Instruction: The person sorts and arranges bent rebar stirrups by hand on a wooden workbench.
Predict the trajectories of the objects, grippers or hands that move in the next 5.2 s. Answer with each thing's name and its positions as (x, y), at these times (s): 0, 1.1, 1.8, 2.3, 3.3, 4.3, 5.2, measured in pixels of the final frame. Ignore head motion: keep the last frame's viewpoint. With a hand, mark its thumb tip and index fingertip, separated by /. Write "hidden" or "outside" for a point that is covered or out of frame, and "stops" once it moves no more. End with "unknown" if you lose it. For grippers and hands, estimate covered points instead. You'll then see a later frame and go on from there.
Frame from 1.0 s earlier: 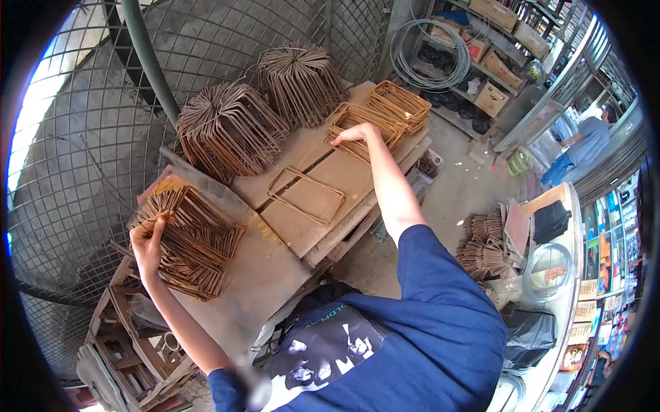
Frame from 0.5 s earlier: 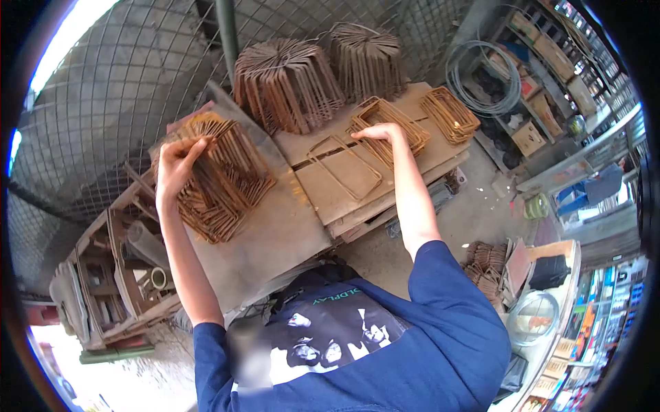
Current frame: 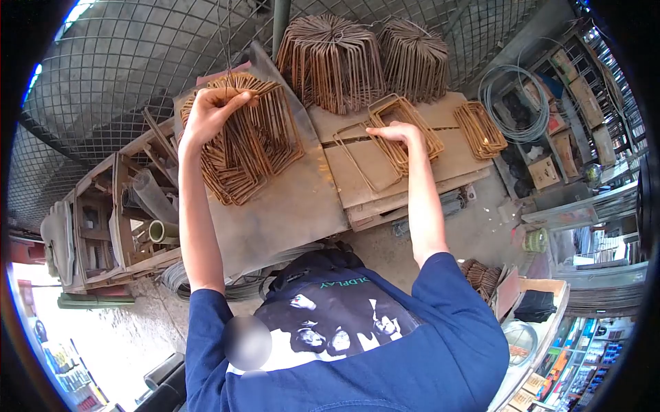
single rectangular rebar stirrup: (368, 157) (368, 157) (358, 154) (345, 149) (345, 155) (355, 159) (355, 124)
single rectangular rebar stirrup: (369, 159) (369, 159) (360, 156) (343, 151) (339, 160) (334, 159) (341, 178)
right hand: (364, 134)/(391, 132) (420, 118)/(417, 94) (360, 174)/(368, 160) (354, 164)/(358, 144) (342, 181)/(368, 144) (336, 182)/(365, 143) (366, 142)/(371, 115)

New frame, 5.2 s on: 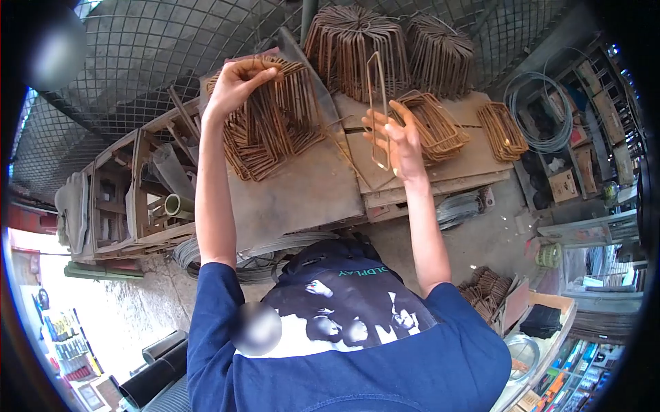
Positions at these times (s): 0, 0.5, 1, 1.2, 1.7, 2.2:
single rectangular rebar stirrup: (377, 111) (369, 59) (317, 2) (313, 40) (305, 96) (268, 94)
left hand: (274, 71)/(277, 68) (276, 76)/(273, 74) (278, 79)/(275, 75) (275, 76)/(275, 72) (237, 48)/(266, 64) (215, 56)/(229, 85)
right hand: (387, 125)/(393, 102) (376, 82)/(381, 51) (329, 40)/outside (329, 79)/(361, 18) (307, 135)/(336, 90) (271, 55)/(260, 71)

